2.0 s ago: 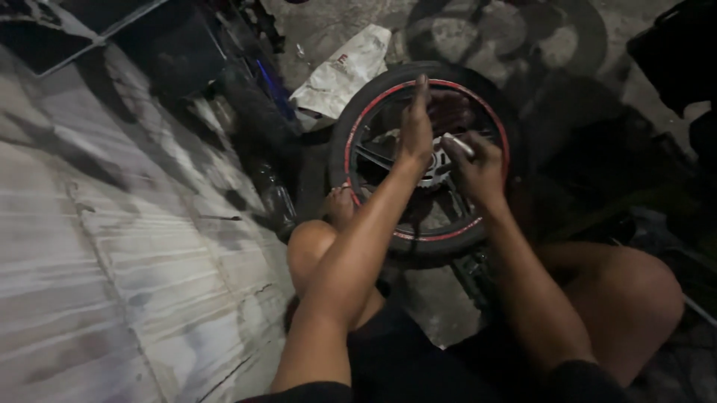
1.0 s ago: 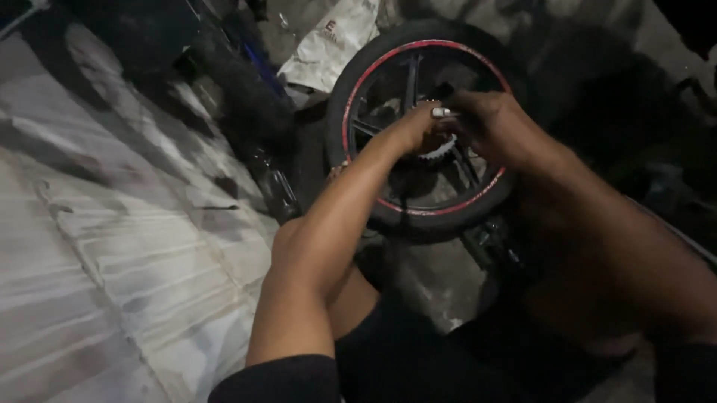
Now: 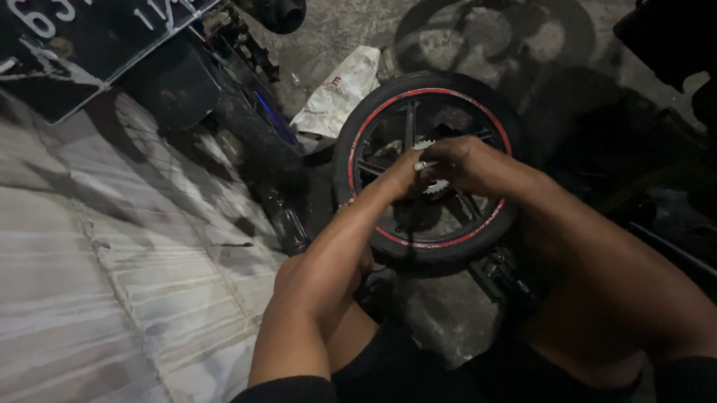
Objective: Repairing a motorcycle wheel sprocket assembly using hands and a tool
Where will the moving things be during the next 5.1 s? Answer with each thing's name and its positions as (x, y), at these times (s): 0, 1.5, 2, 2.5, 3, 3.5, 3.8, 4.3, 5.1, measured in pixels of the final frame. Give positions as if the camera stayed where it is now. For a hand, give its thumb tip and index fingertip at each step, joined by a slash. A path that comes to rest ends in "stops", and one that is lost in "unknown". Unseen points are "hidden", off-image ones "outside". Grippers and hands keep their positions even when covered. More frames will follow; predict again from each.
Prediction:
metal socket wrench: (430, 166) (423, 143) (423, 157) (419, 170) (426, 162) (419, 174) (424, 183) (415, 188) hidden
left hand: (443, 169)/(444, 167) (424, 188)/(427, 176) (414, 189)/(421, 179) (415, 182)/(422, 168) (413, 182)/(417, 173) (419, 187)/(419, 176) (425, 193)/(423, 189) (415, 215)/(407, 192) (437, 171)/(409, 159)
right hand: (436, 174)/(420, 159) (413, 140)/(420, 137) (433, 165)/(417, 145) (417, 188)/(441, 186) (458, 182)/(421, 163) (426, 192)/(423, 186) (439, 191)/(446, 191) (420, 183)/(427, 196) (450, 186)/(458, 179)

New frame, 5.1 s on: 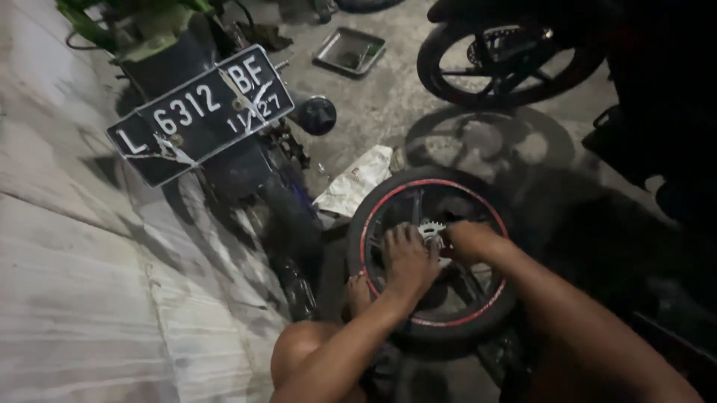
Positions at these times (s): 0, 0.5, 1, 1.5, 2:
metal socket wrench: hidden hidden (399, 233) (434, 230) (449, 256)
left hand: (435, 239)/(411, 229) (445, 249)/(433, 241) (407, 224)/(412, 225) (445, 227)/(440, 231) (455, 262)/(456, 255)
right hand: (448, 254)/(456, 249) (449, 278)/(454, 268) (457, 280)/(451, 270) (482, 272)/(473, 262) (477, 284)/(480, 282)

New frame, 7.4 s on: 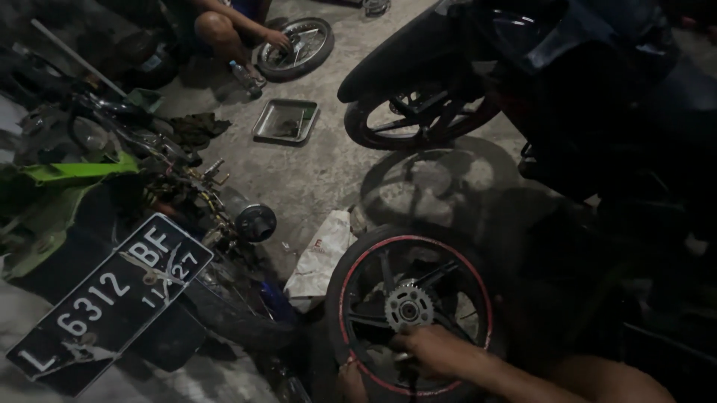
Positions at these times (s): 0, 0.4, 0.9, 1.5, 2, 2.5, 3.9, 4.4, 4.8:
metal socket wrench: (403, 349) (400, 349) (401, 347) (402, 340) (405, 330) (404, 338) (399, 315) (404, 308) (410, 320)
left hand: (361, 382)/(360, 382) (350, 354)/(355, 366) (358, 353)/(363, 359) (363, 345)/(360, 335) (402, 333)/(406, 320) (400, 338)/(398, 328) (388, 328)/(392, 311) (394, 331)/(390, 314) (403, 334)/(403, 322)
right hand: (419, 363)/(401, 346) (411, 365)/(395, 346) (410, 363)/(400, 349) (411, 338)/(407, 332) (414, 340)/(416, 324) (416, 341)/(418, 331) (410, 330)/(403, 309) (427, 326)/(413, 304) (425, 340)/(424, 325)

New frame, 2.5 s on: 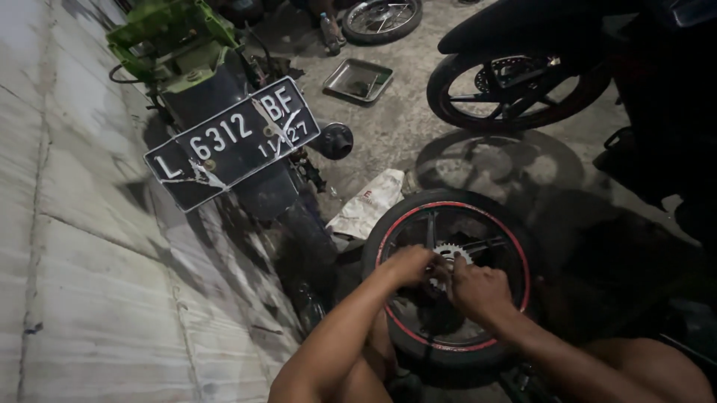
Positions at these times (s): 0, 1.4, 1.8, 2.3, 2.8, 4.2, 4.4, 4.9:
metal socket wrench: (446, 273) (448, 251) (450, 252) (456, 259) (456, 255) (444, 241) (451, 254) (423, 256)
left hand: (437, 278)/(436, 271) (429, 266)/(438, 251) (432, 272)/(433, 256) (443, 273)/(445, 263) (442, 273)/(443, 258) (431, 255)/(438, 243) (425, 261)/(428, 260) (433, 274)/(426, 270)
right hand: (458, 278)/(462, 270) (456, 265)/(452, 248) (468, 271)/(459, 252) (467, 278)/(467, 268) (459, 259)/(461, 255) (452, 247)/(453, 234) (466, 270)/(459, 254) (435, 271)/(422, 263)

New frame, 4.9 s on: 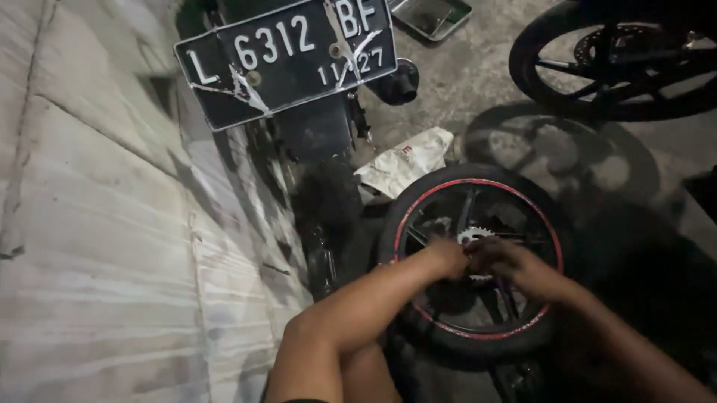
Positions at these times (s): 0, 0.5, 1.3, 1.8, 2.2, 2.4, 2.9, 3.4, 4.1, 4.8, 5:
metal socket wrench: (479, 253) (503, 269) (483, 275) (466, 253) (486, 250) (483, 280) (492, 291) (494, 268) hidden hidden hidden
left hand: (469, 270)/(460, 263) (452, 276)/(436, 270) (457, 279)/(469, 266) (461, 270)/(466, 266) (472, 276)/(468, 269) (472, 284)/(469, 277) (478, 300)/(478, 289) (466, 283)/(466, 273) (468, 278)/(470, 271) (485, 269)/(489, 261) (488, 268)/(492, 258)
right hand: (488, 273)/(474, 259) (498, 266)/(495, 276) (502, 299)/(469, 270) (474, 261)/(483, 254) (488, 256)/(491, 239) (493, 280)/(480, 270) (496, 283)/(507, 296) (499, 277)/(503, 286) (509, 261)/(511, 274) (511, 263)/(519, 274) (510, 260)/(515, 267)

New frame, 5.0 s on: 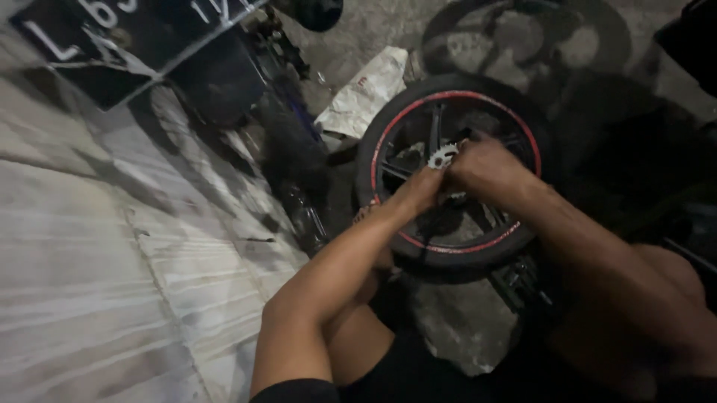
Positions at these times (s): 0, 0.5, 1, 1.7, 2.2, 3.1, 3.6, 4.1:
metal socket wrench: hidden (452, 181) (446, 190) (449, 166) (453, 181) (452, 164) (456, 143) (466, 131)
thin metal spanner: hidden hidden hidden hidden hidden hidden (419, 179) (399, 184)
left hand: (447, 184)/(450, 172) (450, 197)/(452, 194) (445, 199)/(450, 181) (441, 178)/(435, 166) (427, 206)/(425, 203) (433, 202)/(429, 205) (434, 162)/(445, 169) (415, 165)/(424, 163)
right hand: (458, 170)/(465, 174) (465, 186)/(454, 184) (461, 193)/(459, 163) (436, 180)/(447, 167) (445, 191)/(444, 195) (456, 158)/(442, 179) (459, 136)/(455, 150) (465, 126)/(454, 140)

